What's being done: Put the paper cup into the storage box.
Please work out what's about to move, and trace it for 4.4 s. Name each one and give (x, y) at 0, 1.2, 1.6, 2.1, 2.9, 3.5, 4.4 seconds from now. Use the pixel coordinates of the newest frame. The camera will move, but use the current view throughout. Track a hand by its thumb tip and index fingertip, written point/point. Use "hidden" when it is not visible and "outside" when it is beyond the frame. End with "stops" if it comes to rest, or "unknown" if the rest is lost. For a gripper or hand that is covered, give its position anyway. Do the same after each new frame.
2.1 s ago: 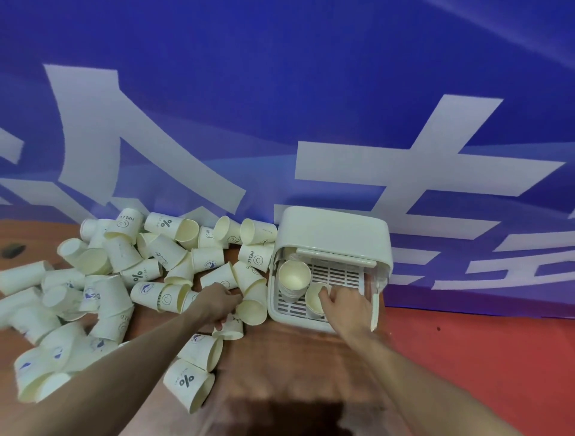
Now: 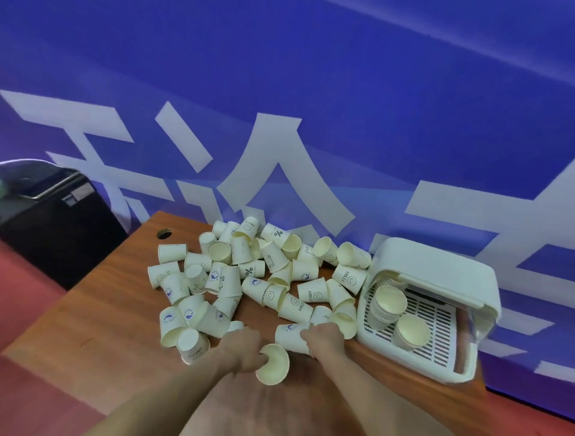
paper cup with percent sign: (272, 364) (428, 325) (422, 327) (422, 329) hidden hidden hidden
paper cup with blue logo: (292, 338) (475, 346) (470, 338) (456, 328) (412, 329) stops
left hand: (264, 356)/(252, 361) (407, 324)/(406, 338) (408, 327)/(401, 342) (397, 326)/(391, 339) (353, 319)/(347, 329) (321, 312)/(314, 320) (202, 321)/(193, 313)
right hand: (302, 334)/(308, 339) (492, 364)/(510, 378) (481, 352)/(494, 371) (463, 349)/(470, 364) (425, 348)/(424, 349) (385, 327)/(387, 325) (247, 342)/(255, 337)

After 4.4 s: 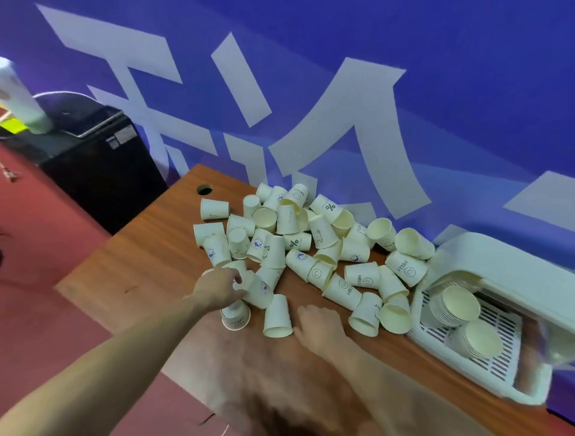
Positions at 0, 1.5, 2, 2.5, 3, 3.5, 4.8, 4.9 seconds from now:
paper cup with blue logo: (256, 290) (423, 330) (504, 328) (492, 338) (495, 341) hidden hidden hidden
white paper cup: (278, 316) (475, 372) (566, 399) (563, 387) (558, 366) (520, 343) (488, 338) (488, 338)
left hand: (249, 292)/(239, 282) (422, 327)/(406, 327) (493, 342)/(480, 339) (473, 341)/(468, 341) (490, 346)/(471, 332) (441, 333)/(424, 319) (326, 296)/(310, 292) (302, 290)/(288, 287)
right hand: (295, 322)/(302, 317) (497, 379)/(501, 400) outside outside outside (545, 354)/(556, 378) (419, 316)/(431, 337) (400, 311)/(412, 331)

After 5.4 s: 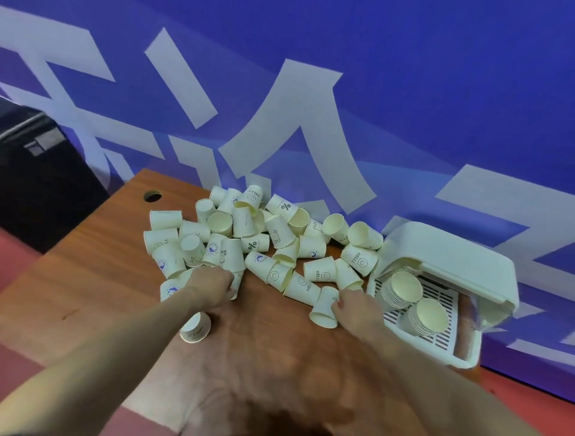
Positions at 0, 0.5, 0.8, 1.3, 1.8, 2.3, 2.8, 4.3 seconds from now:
white paper cup: (325, 307) (325, 307) (325, 307) (327, 321) (380, 315) (444, 308) (436, 314) hidden
white paper cup: (351, 302) (351, 302) (351, 302) (352, 302) (417, 312) (502, 341) (500, 343) (435, 314)
left hand: (235, 285)/(224, 285) (307, 297)/(294, 294) (325, 314)/(312, 306) (322, 302)/(311, 301) (367, 308)/(356, 314) (431, 308)/(425, 319) (427, 311)/(422, 321) (352, 296)/(343, 282)
right hand: (338, 300)/(345, 309) (360, 306)/(367, 305) (369, 301)/(372, 299) (369, 299)/(373, 308) (437, 324)/(451, 345) (526, 361)/(535, 383) (523, 361)/(534, 381) (455, 311)/(463, 329)

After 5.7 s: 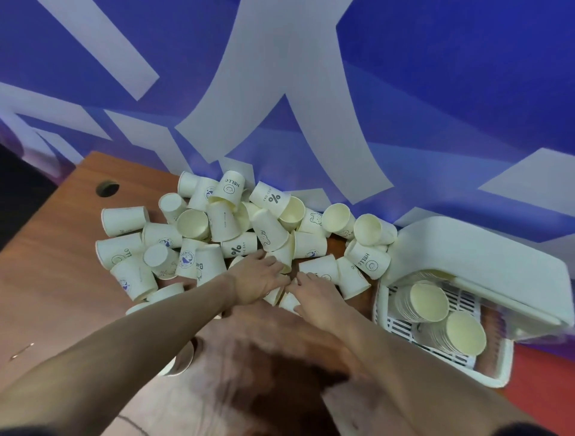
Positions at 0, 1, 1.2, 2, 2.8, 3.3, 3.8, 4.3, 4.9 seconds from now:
paper cup with HELLO smiley: (290, 301) (348, 328) (391, 344) (526, 396) (543, 378) (512, 346) (472, 338) (471, 338) (464, 333)
paper cup with smiley: (273, 294) (306, 311) (340, 318) (485, 331) (480, 342) hidden hidden hidden hidden
left hand: (258, 292)/(275, 286) (304, 317)/(284, 310) (342, 328)/(321, 320) (454, 347)/(451, 346) (468, 349)/(456, 335) (436, 350)/(423, 324) (387, 333)/(378, 311) (412, 345)/(395, 332) (452, 360)/(450, 350)
right hand: (296, 304)/(287, 283) (357, 343)/(363, 337) (404, 363)/(409, 360) (548, 417)/(561, 433) (562, 398)/(560, 406) (521, 375)/(520, 371) (476, 355)/(480, 353) (493, 349)/(500, 348) (481, 332)/(459, 332)

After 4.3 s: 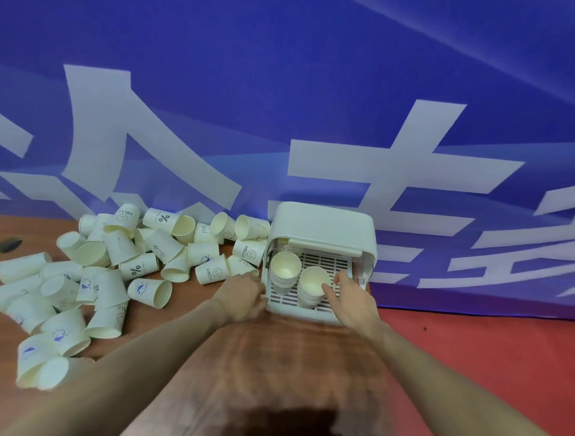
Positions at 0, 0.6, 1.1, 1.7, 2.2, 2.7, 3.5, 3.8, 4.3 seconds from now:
stack of white paper cups: (312, 288) (314, 287) (321, 268) (318, 263) stops
paper cup with HELLO smiley: (314, 281) (314, 282) (321, 265) hidden hidden hidden hidden hidden hidden
paper cup with blue logo: (34, 358) (34, 358) (34, 358) (34, 358) (34, 358) (34, 358) (34, 358) (30, 353) (22, 344)
paper cup with blue logo: (149, 292) (149, 292) (149, 292) (149, 292) (149, 292) (149, 292) (149, 292) (154, 290) (162, 287)
left hand: (268, 297)/(261, 294) (306, 303)/(308, 298) (324, 290)/(322, 266) (321, 270)/(326, 260) (321, 298)/(325, 290) (204, 256)/(199, 254) outside unknown
right hand: (326, 284)/(336, 284) (328, 279)/(321, 286) (335, 261)/(324, 265) (326, 269)/(322, 266) (332, 278)/(329, 287) (223, 276)/(235, 284) (104, 293)/(117, 295) unknown

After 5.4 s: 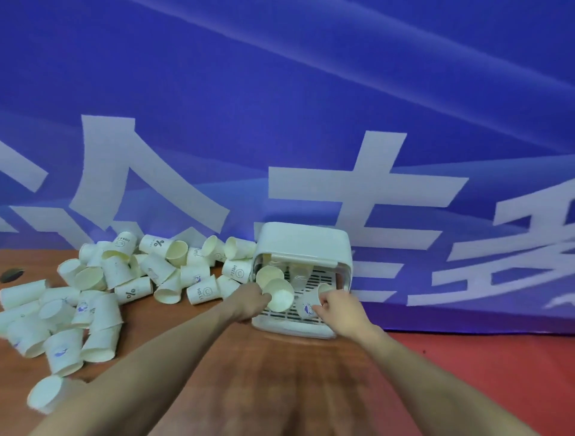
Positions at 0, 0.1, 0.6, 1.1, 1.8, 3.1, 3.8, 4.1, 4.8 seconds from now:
paper cup with blue logo: (279, 295) (291, 297) (299, 297) (300, 297) (290, 291) hidden hidden hidden hidden
paper cup with blue logo: (312, 302) (327, 304) (333, 301) (333, 298) (309, 288) (298, 292) stops
left hand: (266, 296)/(258, 308) (277, 302)/(275, 312) (285, 306)/(291, 312) (291, 300)/(287, 314) (239, 306)/(228, 304) (232, 311)/(225, 311) (217, 310)/(212, 309) (177, 314)/(167, 317) (23, 372)/(6, 397)
right hand: (316, 306)/(330, 312) (333, 308)/(345, 314) (337, 299)/(349, 308) (330, 299)/(336, 304) (317, 300)/(307, 297) (307, 301)/(301, 299) (288, 296)/(294, 289) (242, 304)/(253, 303) (109, 343)/(124, 336)

